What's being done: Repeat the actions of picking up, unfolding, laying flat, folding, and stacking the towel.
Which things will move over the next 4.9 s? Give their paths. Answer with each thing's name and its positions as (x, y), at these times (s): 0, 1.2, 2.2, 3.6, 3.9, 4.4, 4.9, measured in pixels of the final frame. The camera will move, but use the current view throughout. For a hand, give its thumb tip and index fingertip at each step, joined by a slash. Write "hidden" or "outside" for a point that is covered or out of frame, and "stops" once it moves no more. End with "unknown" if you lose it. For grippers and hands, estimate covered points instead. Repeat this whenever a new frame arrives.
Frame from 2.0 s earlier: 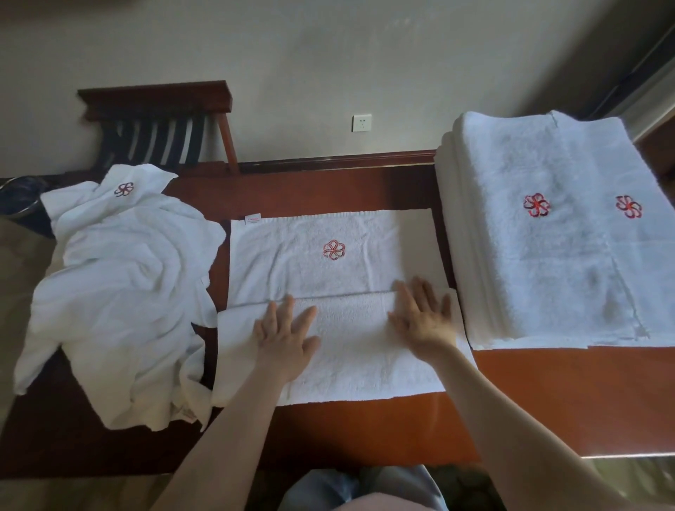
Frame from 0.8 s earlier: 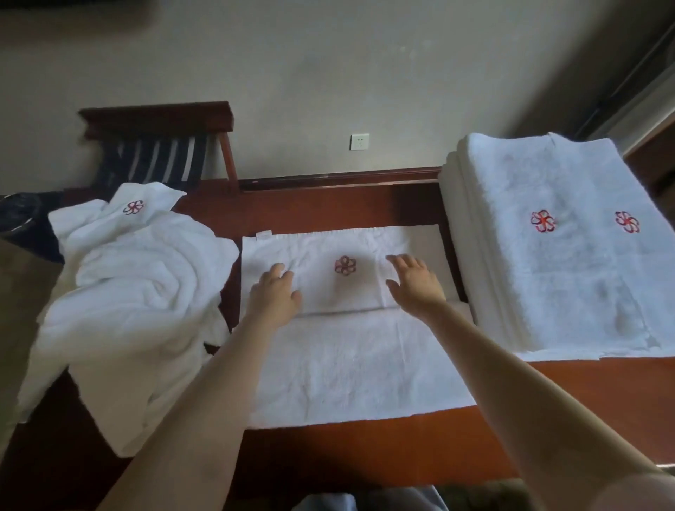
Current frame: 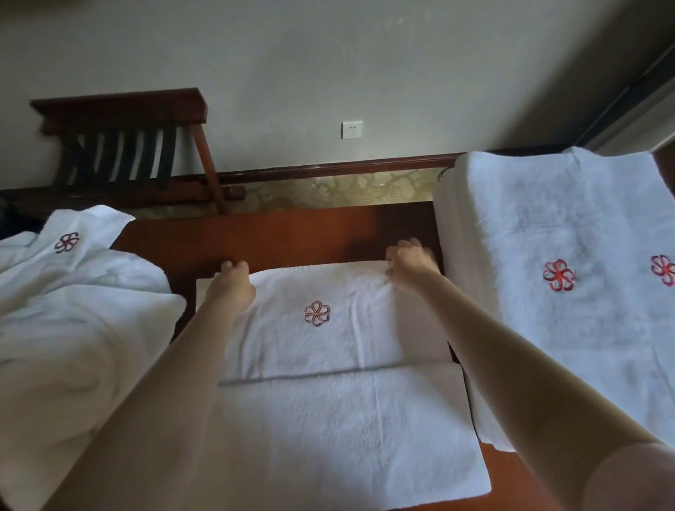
white towel with red flower logo: (327, 379) (316, 453) (330, 461) (332, 445) (333, 453) stops
left hand: (246, 282)/(242, 271) outside outside (286, 459)/(269, 414) (299, 480)/(296, 436) (207, 468)/(180, 435) (219, 478)/(223, 441)
right hand: (396, 265)/(391, 257) (445, 474)/(441, 477) outside (412, 416)/(428, 378) (329, 454)/(328, 412) (315, 466)/(319, 425) (320, 463)/(324, 418)

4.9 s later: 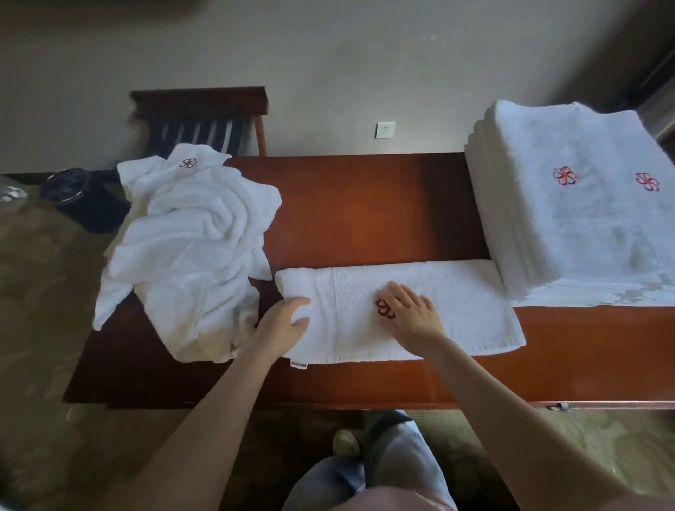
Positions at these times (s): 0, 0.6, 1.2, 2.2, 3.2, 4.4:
white towel with red flower logo: (392, 311) (380, 300) (380, 296) outside outside outside
left hand: (305, 317)/(306, 296) (296, 280)/(297, 263) (308, 269)/(309, 252) (632, 73)/(643, 61) outside outside
right hand: (382, 312)/(383, 286) (461, 312)/(463, 283) (452, 305)/(441, 274) outside outside outside

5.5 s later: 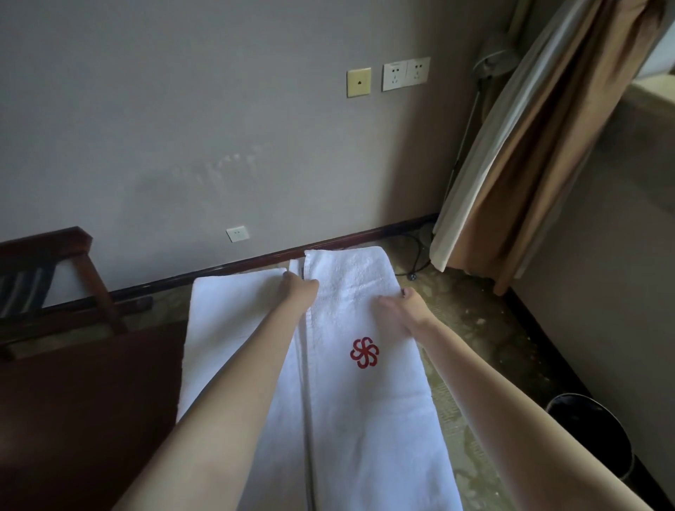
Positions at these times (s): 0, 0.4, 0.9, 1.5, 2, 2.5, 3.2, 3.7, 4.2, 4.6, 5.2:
white towel with red flower logo: (367, 363) (366, 365) (366, 369) (362, 366) (363, 368) (364, 363) (364, 365) (364, 350) stops
left hand: (310, 283)/(288, 277) (306, 274)/(302, 279) (298, 281)/(282, 282) (312, 347)/(299, 359) (330, 406)/(301, 394) (335, 468)/(321, 410) outside/(317, 487) (258, 481)/(261, 484) outside outside outside
right hand: (376, 294)/(389, 296) (381, 285)/(384, 287) (373, 290)/(389, 289) (385, 346)/(402, 334) (408, 397)/(422, 390) (413, 441)/(430, 418) (408, 497)/(433, 458) (334, 471)/(336, 452) outside outside outside

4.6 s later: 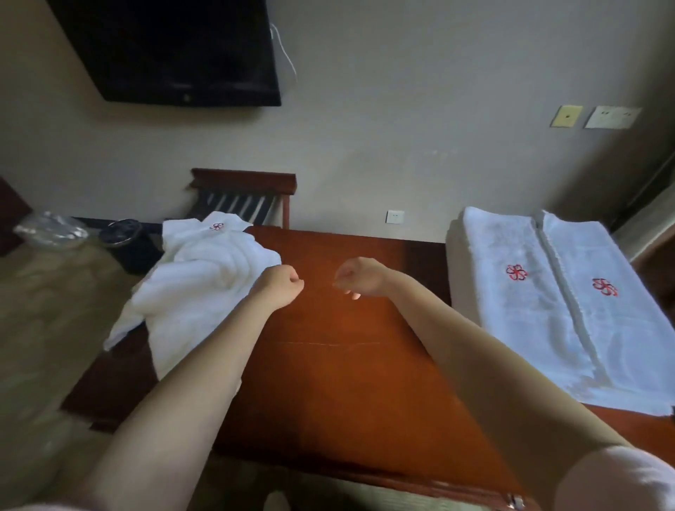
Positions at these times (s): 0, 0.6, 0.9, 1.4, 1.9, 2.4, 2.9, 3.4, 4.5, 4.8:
white towel with red flower logo: (219, 269) (218, 274) (224, 274) (275, 258) (342, 325) (342, 347) (341, 313) (366, 325) (373, 373) (369, 364)
crumpled white towel: (185, 337) (185, 337) (185, 337) (185, 337) (185, 337) (217, 308) (215, 317) (233, 304) (222, 308) (222, 308)
left hand: (299, 278)/(296, 288) (182, 287)/(167, 261) (199, 265)/(193, 274) (242, 218)/(222, 226) (295, 329)/(295, 333) (285, 309)/(283, 289) (279, 320)/(281, 299) (237, 260)/(225, 263) (340, 310)/(333, 310) (350, 304)/(341, 307)
right hand: (333, 280)/(333, 279) (231, 280)/(257, 261) (232, 267)/(249, 269) (312, 207)/(313, 213) (397, 302)/(400, 311) (314, 307)/(336, 283) (343, 246)/(344, 252) (392, 253)/(386, 254) (362, 299)/(373, 295) (348, 280)/(345, 293)

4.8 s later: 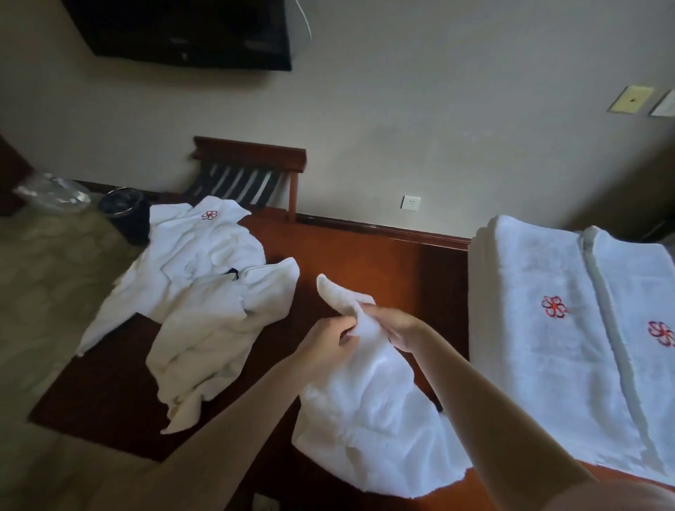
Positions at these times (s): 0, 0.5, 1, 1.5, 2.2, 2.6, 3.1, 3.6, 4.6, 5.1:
white towel with red flower logo: (369, 402) (393, 389) (407, 385) (373, 391) (372, 371) (371, 385) (379, 342) (374, 295) (369, 340) (368, 335)
left hand: (352, 337)/(340, 343) (391, 313)/(388, 331) (411, 309)/(414, 307) (365, 308)/(363, 298) (293, 266)/(288, 267) (258, 288)/(258, 284) (291, 221)/(302, 223) (317, 194)/(318, 189) (327, 297)/(320, 305) (310, 408)/(316, 381)
right hand: (352, 304)/(348, 315) (438, 267)/(416, 262) (502, 267)/(488, 257) (424, 278)/(431, 283) (466, 254)/(476, 262) (437, 313)/(448, 313) (472, 246)/(475, 244) (456, 216)/(456, 212) (423, 306)/(426, 309) (408, 451)/(431, 410)

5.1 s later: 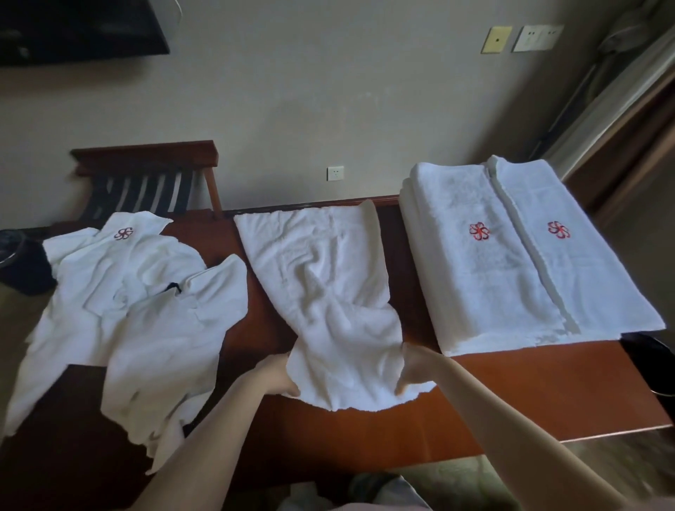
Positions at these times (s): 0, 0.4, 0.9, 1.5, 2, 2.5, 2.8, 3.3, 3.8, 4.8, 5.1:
white towel with red flower logo: (332, 306) (324, 292) (327, 311) (319, 293) (344, 301) (353, 204) (352, 201) (346, 316) (346, 348) (324, 307) (325, 326)
left hand: (297, 391)/(295, 364) (263, 317)/(257, 325) (256, 354)/(249, 356) (273, 278)/(266, 268) (361, 291)/(357, 290) (377, 111)/(373, 132) outside (341, 198)/(339, 212) (326, 264)/(331, 266) (265, 177)/(229, 182) (281, 201)/(271, 202)
right hand: (396, 393)/(404, 352) (408, 357)/(406, 347) (410, 352)/(413, 341) (397, 284)/(391, 267) (373, 246)/(364, 224) (380, 255)/(366, 222) (369, 214)/(347, 179) (384, 256)/(357, 257) (370, 237)/(366, 245) (381, 173)/(387, 168) (366, 198)/(368, 196)

